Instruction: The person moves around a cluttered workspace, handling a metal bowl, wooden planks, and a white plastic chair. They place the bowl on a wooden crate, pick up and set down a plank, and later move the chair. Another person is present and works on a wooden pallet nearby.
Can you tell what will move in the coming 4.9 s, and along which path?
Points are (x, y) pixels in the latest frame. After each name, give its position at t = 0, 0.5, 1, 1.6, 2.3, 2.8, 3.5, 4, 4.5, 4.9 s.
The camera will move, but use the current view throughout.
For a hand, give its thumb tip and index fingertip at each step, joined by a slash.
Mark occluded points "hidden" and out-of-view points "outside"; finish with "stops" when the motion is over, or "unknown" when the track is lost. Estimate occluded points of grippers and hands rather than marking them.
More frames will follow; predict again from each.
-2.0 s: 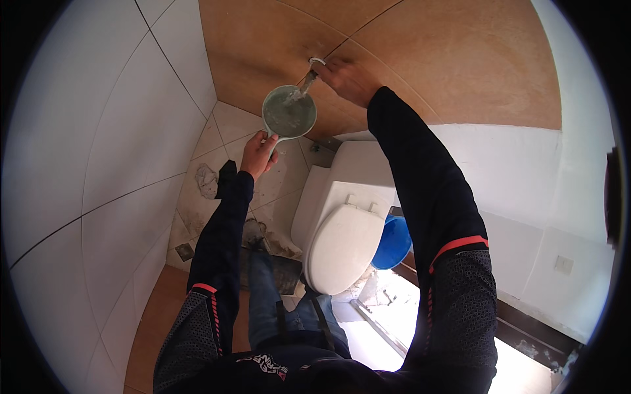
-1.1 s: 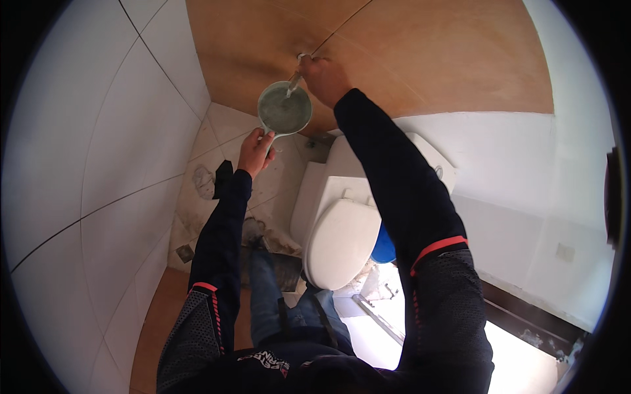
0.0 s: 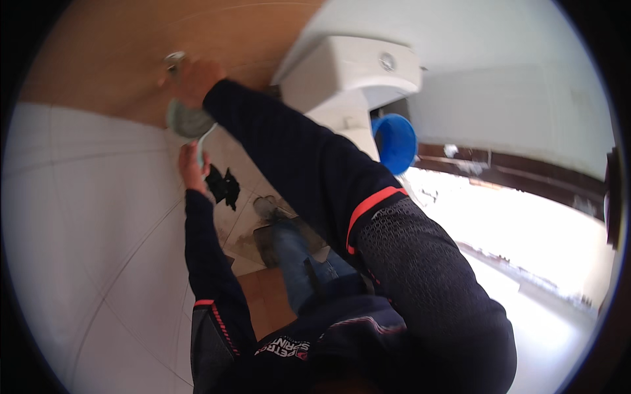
pale green plastic water dipper: (189, 120) (217, 159) (425, 194) (504, 213) (514, 218) (527, 202) (525, 156) (534, 135) (535, 124) (530, 110)
left hand: (193, 142)/(198, 149) (206, 203)/(209, 210) (413, 230)/(404, 232) (505, 222)/(500, 222) (511, 217)/(507, 218) (523, 201)/(519, 202) (523, 156)/(520, 158) (532, 137)/(530, 139) (535, 129)/(533, 131) (531, 116)/(529, 117)
right hand: (177, 80)/(193, 75) (413, 251)/(404, 262) (404, 260)/(396, 266) (428, 248)/(422, 251) (466, 253)/(462, 253) (504, 242)/(500, 236) (506, 243)/(504, 236) (513, 197)/(509, 196) (508, 183)/(505, 184) (512, 160)/(509, 161)

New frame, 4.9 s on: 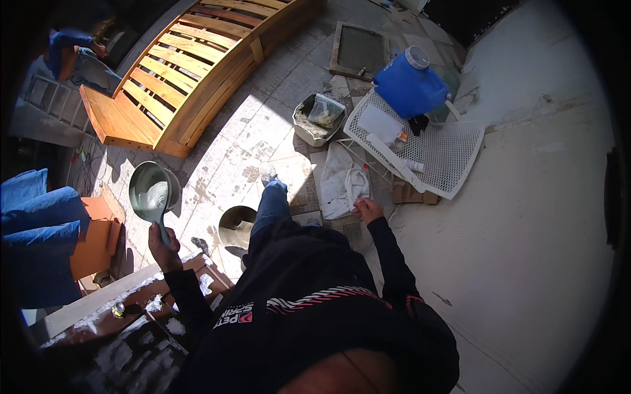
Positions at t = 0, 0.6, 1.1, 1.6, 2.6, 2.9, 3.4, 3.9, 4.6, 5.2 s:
pale green plastic water dipper: (154, 192) (158, 56) outside outside outside outside outside outside outside outside
left hand: (152, 224)/(161, 226) (149, 74)/(152, 80) outside outside outside outside outside outside outside outside
right hand: (358, 201)/(356, 207) (321, 140)/(320, 147) (330, 86)/(327, 93) outside/(355, 1) outside outside outside outside outside outside

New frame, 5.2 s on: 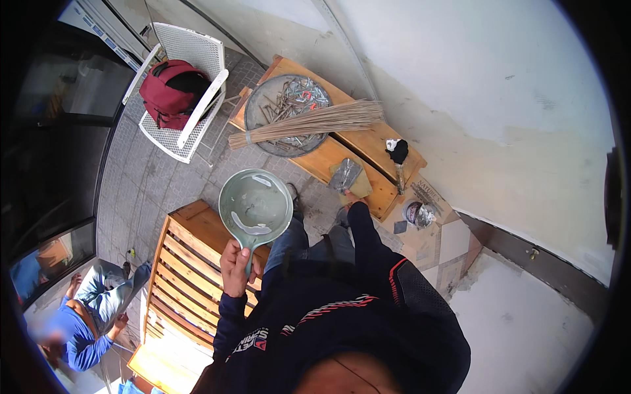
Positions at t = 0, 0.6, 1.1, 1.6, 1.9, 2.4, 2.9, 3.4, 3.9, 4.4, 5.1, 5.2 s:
pale green plastic water dipper: (255, 206) (232, 189) (249, 185) (338, 171) (364, 169) (366, 166) (365, 157) (368, 135) (363, 131) (372, 140) stops
yellow sandpaper sheets with a gray plastic packet: (349, 178) (301, 77) (288, 95) stops
left hand: (245, 248)/(248, 249) (223, 227)/(227, 230) (237, 221)/(238, 224) (314, 193)/(313, 198) (344, 187)/(343, 192) (349, 183)/(347, 187) (343, 168)/(339, 175) (346, 144)/(342, 148) (337, 147)/(331, 137) (329, 150)/(320, 133) (296, 279)/(291, 279) (293, 286)/(289, 287)
right hand: (346, 190)/(350, 190) (313, 86)/(316, 84) (349, 139)/(356, 134) (385, 269)/(387, 269) (407, 276)/(407, 276) (409, 269)/(407, 270) (398, 265)/(396, 264) (370, 275)/(368, 277) (368, 244)/(368, 246) (380, 240)/(378, 241) (422, 228)/(420, 229) (421, 221)/(418, 223)

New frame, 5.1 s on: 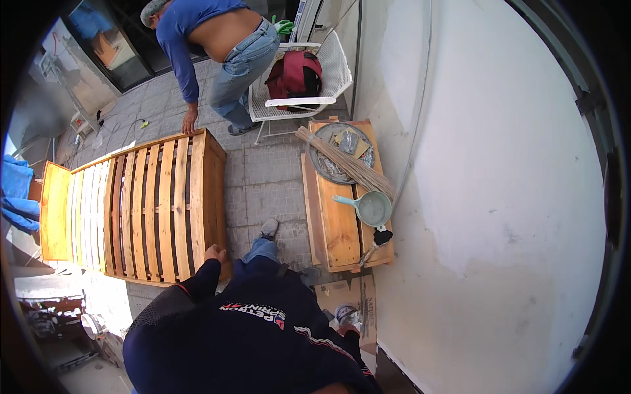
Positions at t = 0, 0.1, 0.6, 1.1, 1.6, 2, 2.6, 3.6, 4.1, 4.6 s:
left hand: (231, 248)/(227, 245) (222, 252)/(218, 251) (206, 216)/(206, 218) (208, 204)/(209, 203) (220, 174)/(220, 174) (236, 133)/(238, 134) (251, 114)/(252, 116) (290, 126)/(290, 128) (293, 122)/(292, 124) (306, 214)/(305, 214)
right hand: (344, 322)/(341, 323) (349, 315)/(345, 315) (302, 273)/(303, 275) (293, 276)/(291, 277) (296, 285)/(293, 286) (291, 276)/(286, 277) (285, 236)/(282, 239) unknown

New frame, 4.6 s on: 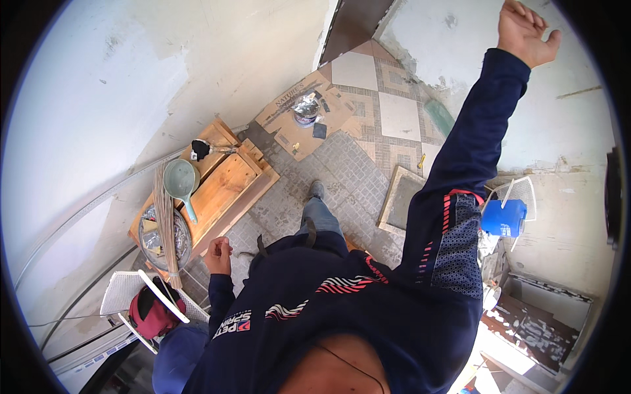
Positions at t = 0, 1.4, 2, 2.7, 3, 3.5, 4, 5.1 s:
left hand: (225, 240)/(226, 240) (327, 239)/(326, 243) (298, 316)/(301, 315) (222, 325)/(224, 324) (188, 335)/(190, 334) (185, 331)/(187, 331) (211, 332)/(215, 330) (142, 320)/(145, 323)

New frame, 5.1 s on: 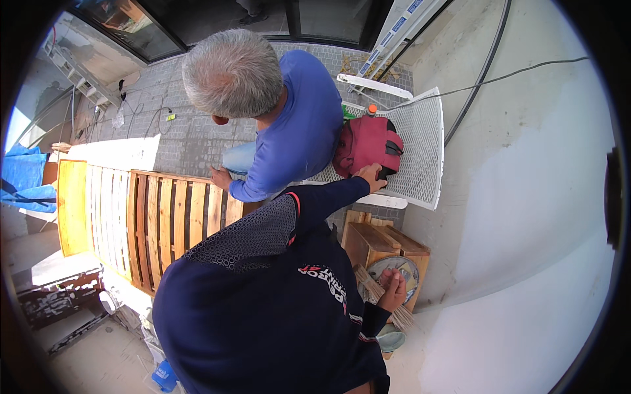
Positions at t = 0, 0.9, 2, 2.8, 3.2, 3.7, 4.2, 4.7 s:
left hand: (384, 183)/(379, 170) (361, 206)/(354, 192) (353, 143)/(339, 136) (358, 213)/(356, 207) (372, 270)/(387, 257) (367, 276)/(383, 261) (368, 268)/(380, 254) (332, 235)/(332, 227)
right hand: (398, 276)/(394, 271) (384, 281)/(380, 276) (383, 283)/(380, 280) (330, 333)/(328, 329) (316, 326)/(314, 321) (329, 323)/(325, 318) (349, 322)/(345, 317) (341, 325)/(337, 321)

